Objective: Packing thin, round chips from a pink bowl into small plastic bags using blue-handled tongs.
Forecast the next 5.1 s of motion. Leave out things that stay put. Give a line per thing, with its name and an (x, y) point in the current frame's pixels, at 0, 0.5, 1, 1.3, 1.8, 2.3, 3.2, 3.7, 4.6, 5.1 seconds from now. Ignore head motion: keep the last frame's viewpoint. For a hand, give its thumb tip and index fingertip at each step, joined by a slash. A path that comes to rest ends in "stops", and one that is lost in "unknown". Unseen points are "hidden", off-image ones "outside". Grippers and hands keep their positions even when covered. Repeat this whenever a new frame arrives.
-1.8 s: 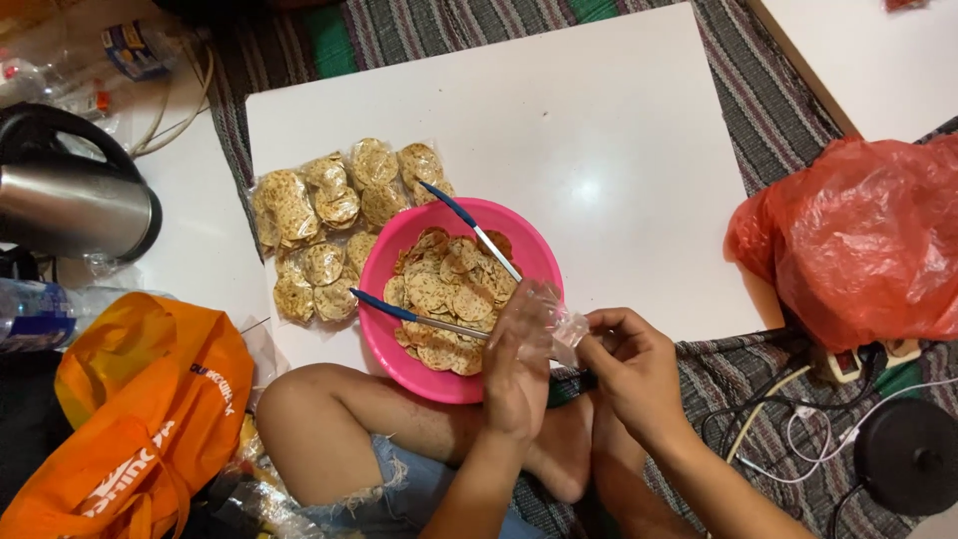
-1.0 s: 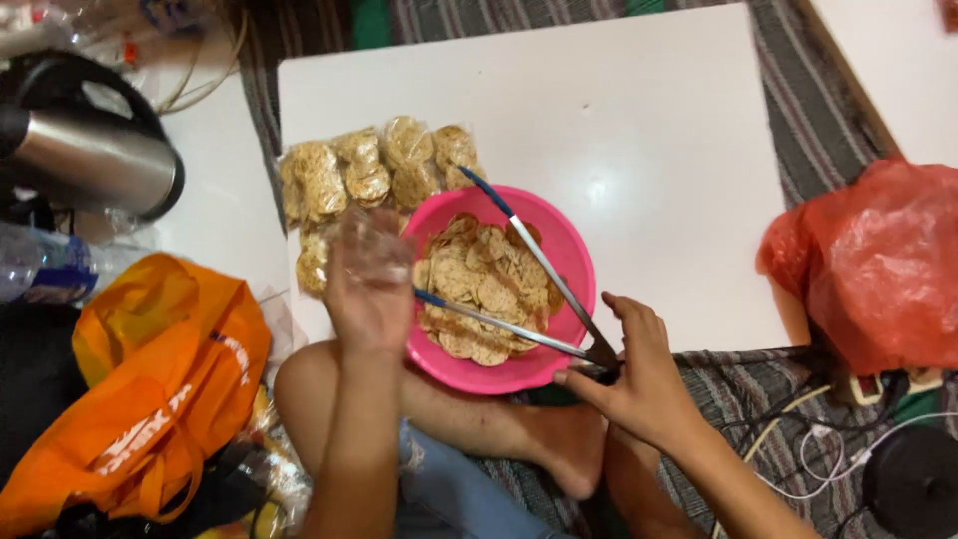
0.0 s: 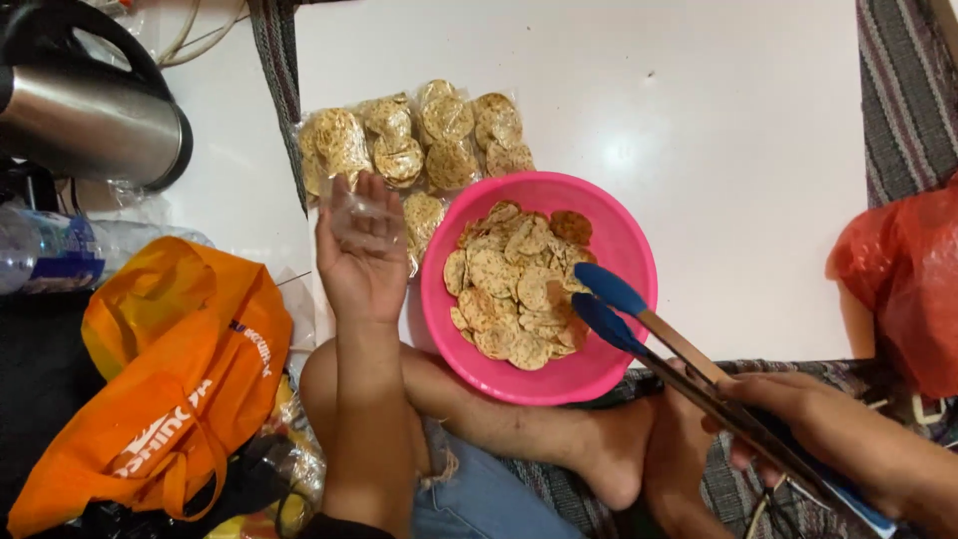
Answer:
blue-tipped metal tongs: (726, 401) (664, 350) (662, 374) (655, 375) (653, 364) (652, 368) (618, 366) (609, 379) (663, 349) (666, 263)
small clear plastic bag: (368, 225) (491, 205) (484, 227) (486, 225) (488, 221) (485, 225) (503, 235) (515, 234) (434, 206) (428, 195)
thin round chip: (537, 287) (537, 287) (537, 287) (537, 287) (529, 281) (527, 249) (497, 253) (513, 243) (423, 214) (423, 202)
left hand: (324, 202)/(339, 173) (456, 170)/(483, 150) (458, 208)/(481, 184) (462, 204)/(485, 181) (463, 198)/(482, 175) (457, 203)/(492, 190) (483, 229)/(507, 190) (516, 236)/(500, 181) (445, 207)/(420, 143) (420, 197)/(414, 143)
right hand: (733, 378)/(704, 414) (679, 366)/(660, 399) (698, 428)/(683, 420) (681, 415)/(661, 426) (658, 389)/(649, 416) (677, 465)/(694, 416) (639, 446)/(624, 404) (627, 423)/(629, 392) (697, 425)/(676, 372) (708, 342)/(697, 274)

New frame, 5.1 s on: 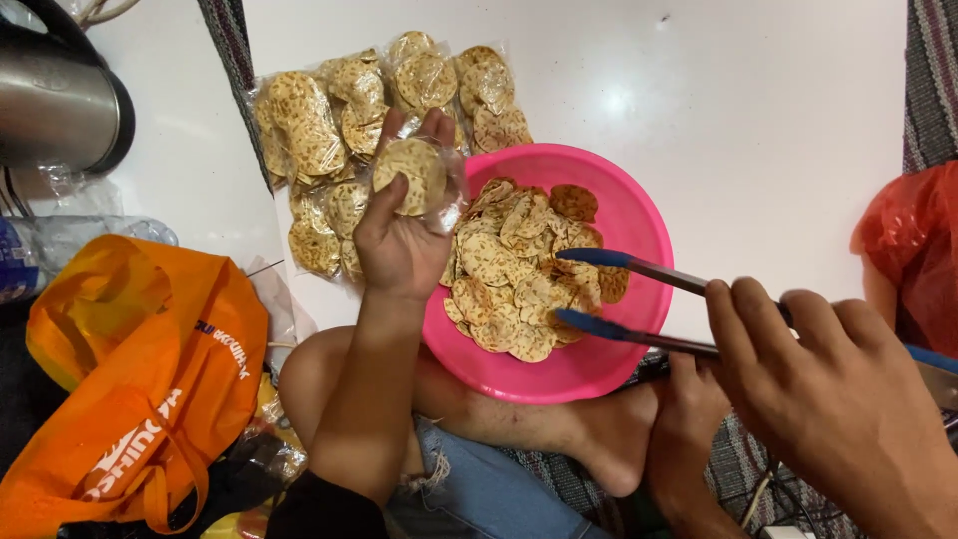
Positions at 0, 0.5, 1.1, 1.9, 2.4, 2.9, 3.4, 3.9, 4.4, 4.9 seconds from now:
blue-tipped metal tongs: (741, 322) (745, 294) (743, 304) (736, 325) (739, 309) (731, 268) (740, 267) (701, 239) (749, 274) (730, 252)
thin round chip: (409, 175) (419, 179) (422, 184) stops
left hand: (406, 185)/(395, 113) (417, 189)/(405, 115) (418, 193)/(408, 120) (416, 193)/(404, 119) (414, 190)/(404, 117) (421, 193)/(412, 116) stops
right hand: (739, 352)/(733, 277) (732, 311)/(693, 265) (711, 324)/(693, 266) (687, 338)/(689, 281) (704, 323)/(719, 265) (675, 286)/(714, 259) (705, 299)/(725, 221) (684, 253)/(657, 187) (725, 291)/(732, 246) (672, 261)/(701, 234)

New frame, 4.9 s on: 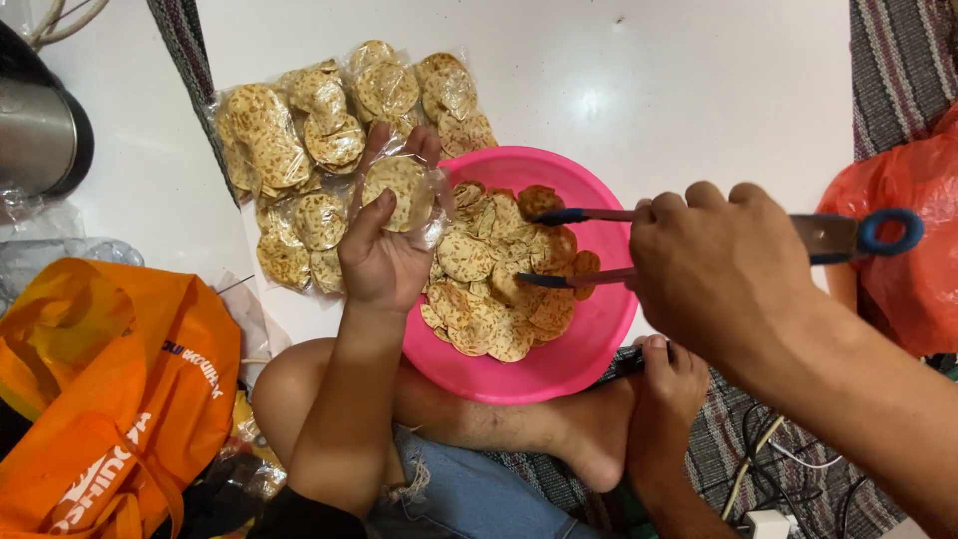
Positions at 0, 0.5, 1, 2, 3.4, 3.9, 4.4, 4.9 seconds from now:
blue-tipped metal tongs: (696, 244) (698, 243) (739, 311) (651, 311) (625, 330) (619, 336) (625, 330) (656, 342)
small clear plastic bag: (403, 195) (407, 196) (412, 196) (437, 210) (458, 204) (472, 210) (472, 216) (463, 212)
thin round chip: (397, 192) (402, 194) (407, 193) (430, 207) (449, 200) hidden hidden hidden
small bunch of round chips: hidden (534, 248) (527, 243) (484, 214) (477, 210) (470, 206) (469, 216) (461, 210)
left hand: (394, 201)/(382, 125) (399, 202)/(388, 129) (390, 192)/(390, 129) (410, 198)/(421, 142) (462, 216)/(445, 152) (495, 248)/(477, 164) (443, 207)/(455, 156) (452, 213)/(436, 151)
right hand: (642, 255)/(668, 228) (641, 257)/(685, 244) (743, 331)/(753, 308) (662, 348)/(667, 310) (646, 362)/(634, 337) (636, 365)/(623, 335) (649, 367)/(643, 336) (689, 385)/(698, 359)

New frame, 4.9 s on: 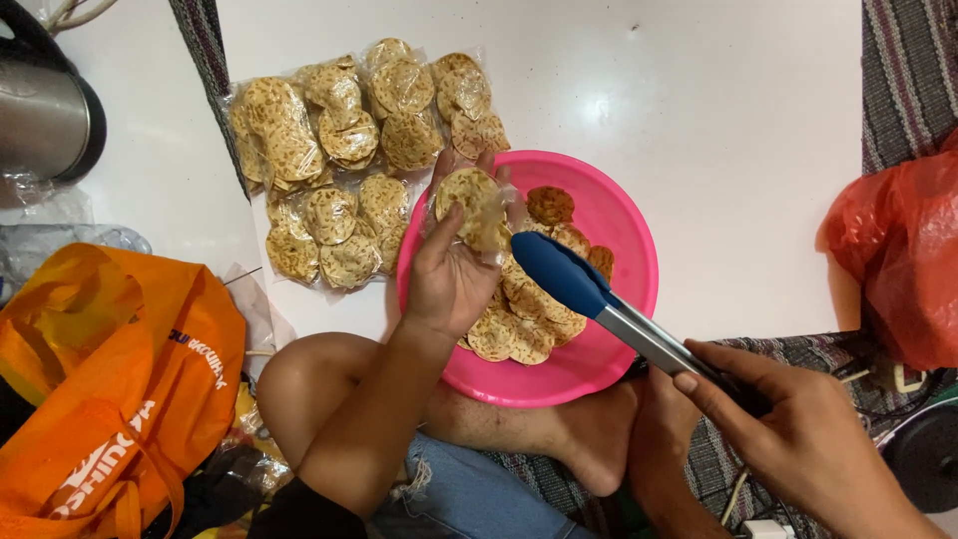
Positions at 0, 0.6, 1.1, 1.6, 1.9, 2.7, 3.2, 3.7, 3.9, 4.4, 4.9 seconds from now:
blue-tipped metal tongs: (662, 347) (700, 356) (714, 298) (687, 271) (687, 268) (695, 273) (697, 309) (708, 376) (702, 378) (681, 379) (657, 393)
small clear plastic bag: (472, 211) (420, 197) (395, 175) (417, 186) (421, 188) (408, 186) (389, 187) (397, 188) (411, 189) (426, 191) (449, 204)
small bunch of round chips: (470, 210) (415, 194) (387, 172) (410, 182) (414, 183) (401, 181) (384, 184) (390, 185) (404, 185) (417, 187) (442, 201)
clump of speckled round chips: hidden hidden hidden (551, 245) (552, 240) (506, 231) (491, 258) hidden hidden hidden hidden
thin round chip: hidden hidden hidden hidden hidden hidden hidden hidden (544, 257) (538, 241) (510, 226)
left hand: (461, 212)/(446, 150) (411, 206)/(407, 130) (370, 190)/(366, 114) (400, 202)/(394, 121) (402, 204)/(397, 123) (387, 198)/(396, 127) (355, 189)/(361, 123) (366, 197)/(366, 124) (385, 199)/(385, 122) (400, 203)/(402, 130) (426, 210)/(419, 141)
right hand: (693, 392)/(702, 366) (729, 411)/(739, 345) (694, 328)/(702, 264) (654, 270)/(669, 246) (644, 279)/(678, 259) (712, 304)/(723, 269) (712, 340)/(715, 282) (715, 347)/(686, 371) (696, 350)/(676, 397) (675, 375)/(661, 374) (671, 445)/(671, 391)

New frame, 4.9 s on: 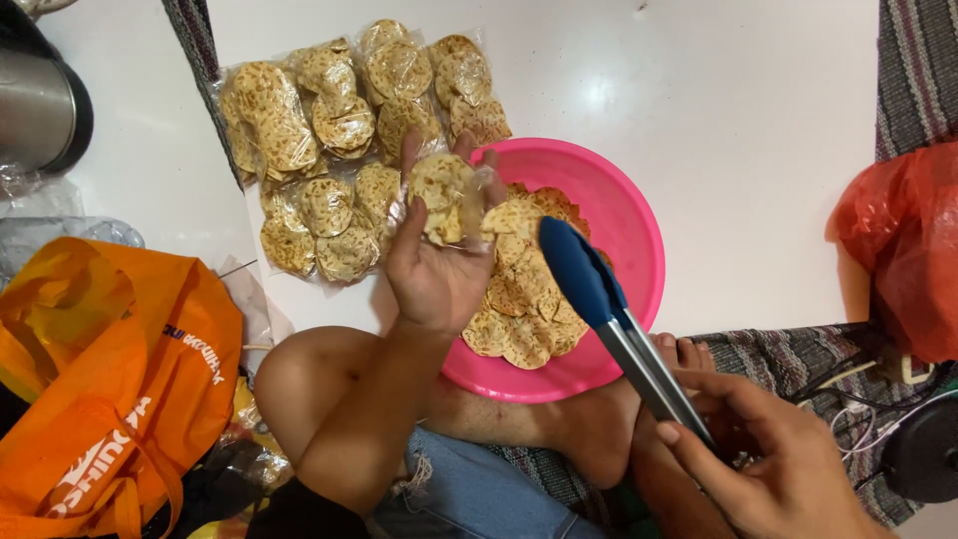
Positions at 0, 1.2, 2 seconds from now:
blue-tipped metal tongs: (662, 392) (645, 386) (621, 389)
small clear plastic bag: (449, 199) (469, 204) (486, 218)
small bunch of round chips: (442, 196) (459, 198) (479, 212)
left hand: (426, 205)/(417, 133) (461, 219)/(466, 195) (483, 220)/(479, 161)
right hand: (676, 445)/(676, 390) (653, 437)/(668, 384) (627, 435)/(634, 385)

